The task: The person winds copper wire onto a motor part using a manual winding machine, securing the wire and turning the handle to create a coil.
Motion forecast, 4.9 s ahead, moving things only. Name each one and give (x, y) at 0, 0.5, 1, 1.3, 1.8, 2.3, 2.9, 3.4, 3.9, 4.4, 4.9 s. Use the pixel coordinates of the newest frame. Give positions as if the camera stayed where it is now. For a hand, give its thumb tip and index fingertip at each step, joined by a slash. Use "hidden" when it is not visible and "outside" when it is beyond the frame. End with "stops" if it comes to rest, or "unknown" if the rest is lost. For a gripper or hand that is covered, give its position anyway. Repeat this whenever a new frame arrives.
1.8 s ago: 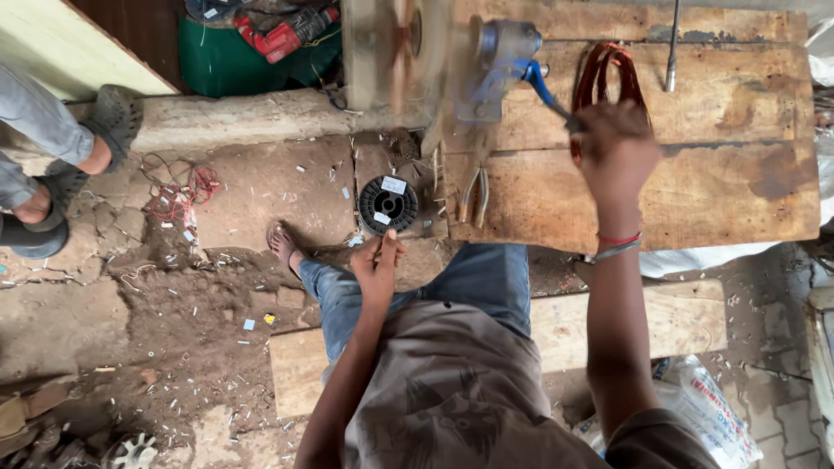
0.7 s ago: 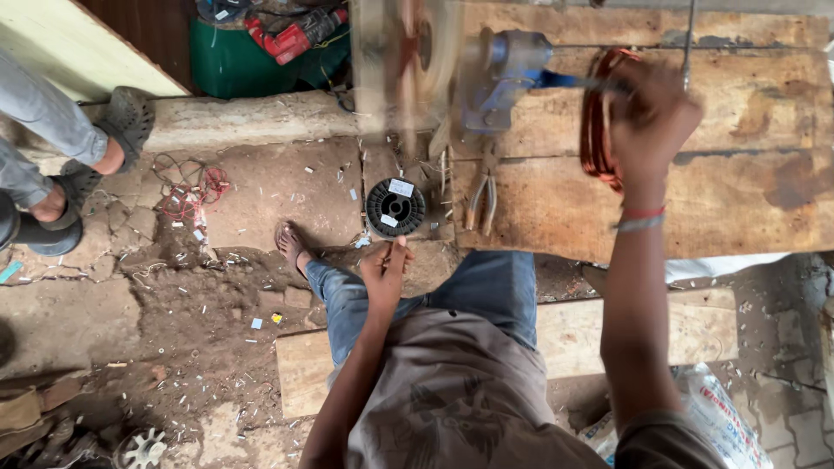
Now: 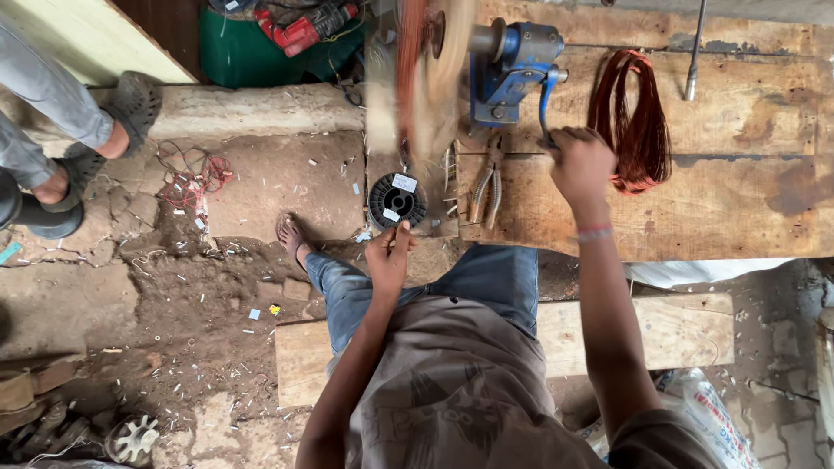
blue crank handle with black grip: (545, 120) (586, 5) (545, 121) (594, 68) (554, 80) (598, 63) (539, 108) (602, 5) (545, 115) (581, 7) (559, 117)
copper wire coil: (409, 50) (409, 35) (412, 57) (412, 51) (413, 53) (416, 46) (424, 33) (416, 35) (418, 36) (423, 36) (421, 44)
left hand: (406, 225)/(413, 240) (404, 208)/(407, 228) (403, 203)/(405, 224) (405, 203)/(407, 225) (402, 206)/(405, 227) (404, 205)/(407, 227) (405, 204)/(408, 225) stops
right hand: (559, 141)/(552, 139) outside (555, 141)/(553, 137) (648, 61)/(629, 54) (542, 75)/(562, 69) (640, 45)/(633, 36) (548, 132)/(549, 125) outside (551, 134)/(552, 134) (607, 8)/outside (573, 138)/(572, 133)

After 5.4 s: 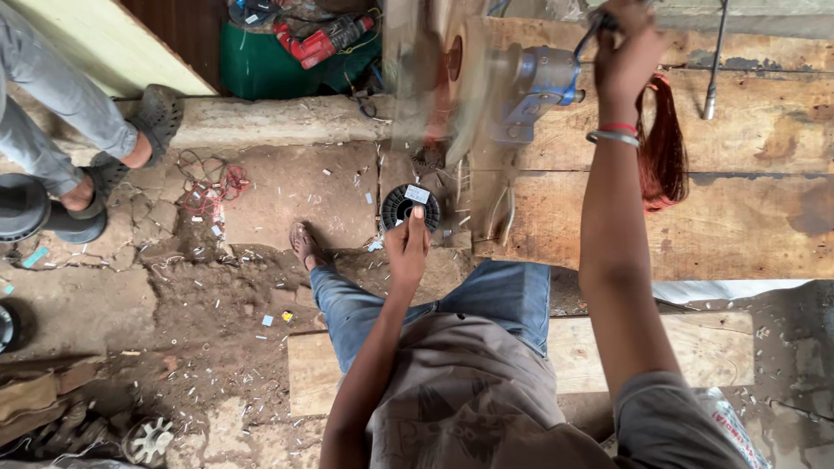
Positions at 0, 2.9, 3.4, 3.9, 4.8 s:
blue crank handle with black grip: (588, 36) (578, 154) stops
wooden winding arm with two bobbins: (467, 63) (478, 83) stops
copper wire coil: (438, 78) (450, 84) (450, 85) (443, 88) (456, 112)
left hand: (416, 214)/(422, 247) (422, 61)/(427, 45) (425, 65)/(424, 54) (422, 74)/(414, 41) (430, 192)/(436, 175)

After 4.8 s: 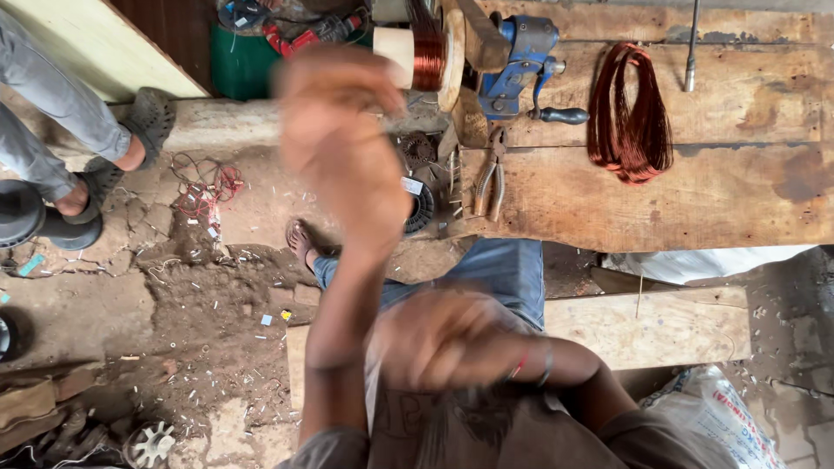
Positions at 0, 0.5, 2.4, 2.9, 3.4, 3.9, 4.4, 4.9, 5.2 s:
copper wire coil: (427, 55) (427, 55) (394, 24) (347, 86) (459, 249) (448, 223) (462, 255) (441, 268) (443, 236)
left hand: (404, 116)/(410, 100) (413, 93)/(416, 100) unknown
right hand: (509, 257)/(502, 257) (510, 58)/(501, 58) (406, 99)/(383, 90) (404, 121)/(400, 114) (466, 194)/(470, 196) (467, 211)/(456, 203) (474, 188)/(476, 196) (461, 196)/(457, 189) (461, 206)/(465, 202)

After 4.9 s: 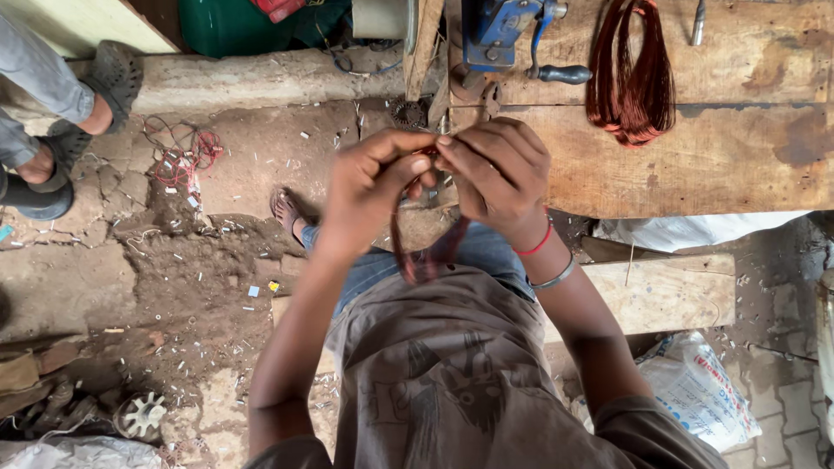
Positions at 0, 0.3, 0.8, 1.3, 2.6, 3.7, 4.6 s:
blue crank handle with black grip: (553, 73) (553, 73) (553, 73) (553, 73) (543, 45) hidden (586, 23)
wooden winding arm with two bobbins: (424, 29) (424, 29) (424, 29) (424, 29) (426, 25) hidden outside
copper wire coil: (427, 228) (430, 194) (435, 207) (425, 163) (633, 63) hidden hidden
left hand: (419, 160)/(433, 143) (422, 166)/(428, 154) (415, 176)/(428, 170) (330, 102)/(332, 73) (391, 177)/(405, 192) (396, 180)/(408, 198) (399, 186)/(409, 201)
right hand: (450, 145)/(446, 137) (449, 155)/(454, 152) (447, 159)/(437, 184) (546, 203)/(529, 191) (539, 56)/(536, 74) unknown

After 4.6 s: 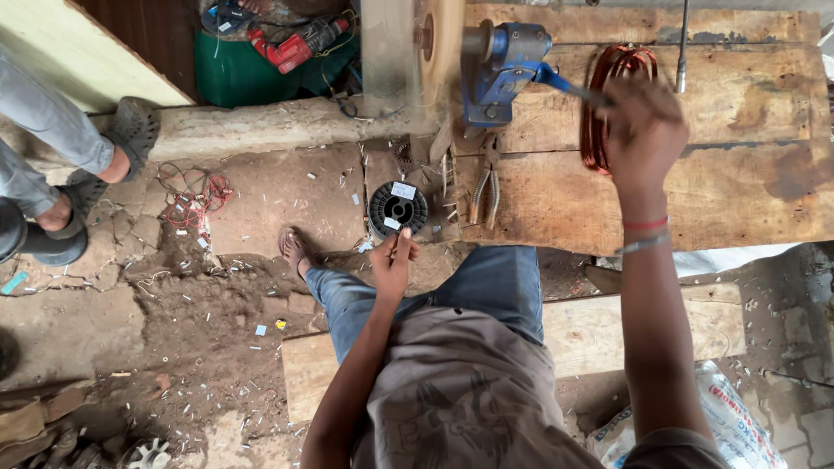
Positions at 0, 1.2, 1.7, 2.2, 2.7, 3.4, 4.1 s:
blue crank handle with black grip: (576, 90) (588, 76) (552, 67) (581, 98) (555, 54) (591, 36) (554, 122)
copper wire coil: (407, 46) (409, 44) (406, 49) (410, 69) (403, 48) (415, 56) (409, 68)
right hand: (618, 92)/(607, 92) (625, 72)/(613, 64) (553, 56)/(559, 46) (617, 103)/(601, 102) (554, 38)/(555, 29) (621, 16)/(623, 10) (573, 138)/(564, 141)

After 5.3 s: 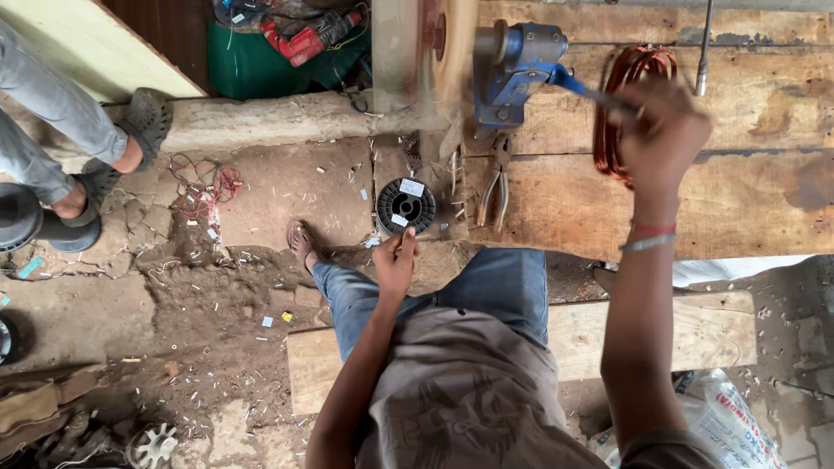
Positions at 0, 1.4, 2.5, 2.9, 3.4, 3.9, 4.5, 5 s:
blue crank handle with black grip: (593, 95) (573, 17) (570, 58) (573, 119) (572, 23) (578, 112) (568, 74) (609, 70)
copper wire coil: (425, 42) (413, 68) (418, 71) (430, 53) (429, 48) (418, 58) (421, 61) (428, 42)
right hand: (629, 96)/(622, 89) (585, 17)/outside (563, 49)/(563, 37) (592, 137)/(595, 136) (578, 22)/(580, 6) (608, 124)/(597, 127) (558, 73)/(572, 64) (652, 65)/(632, 59)

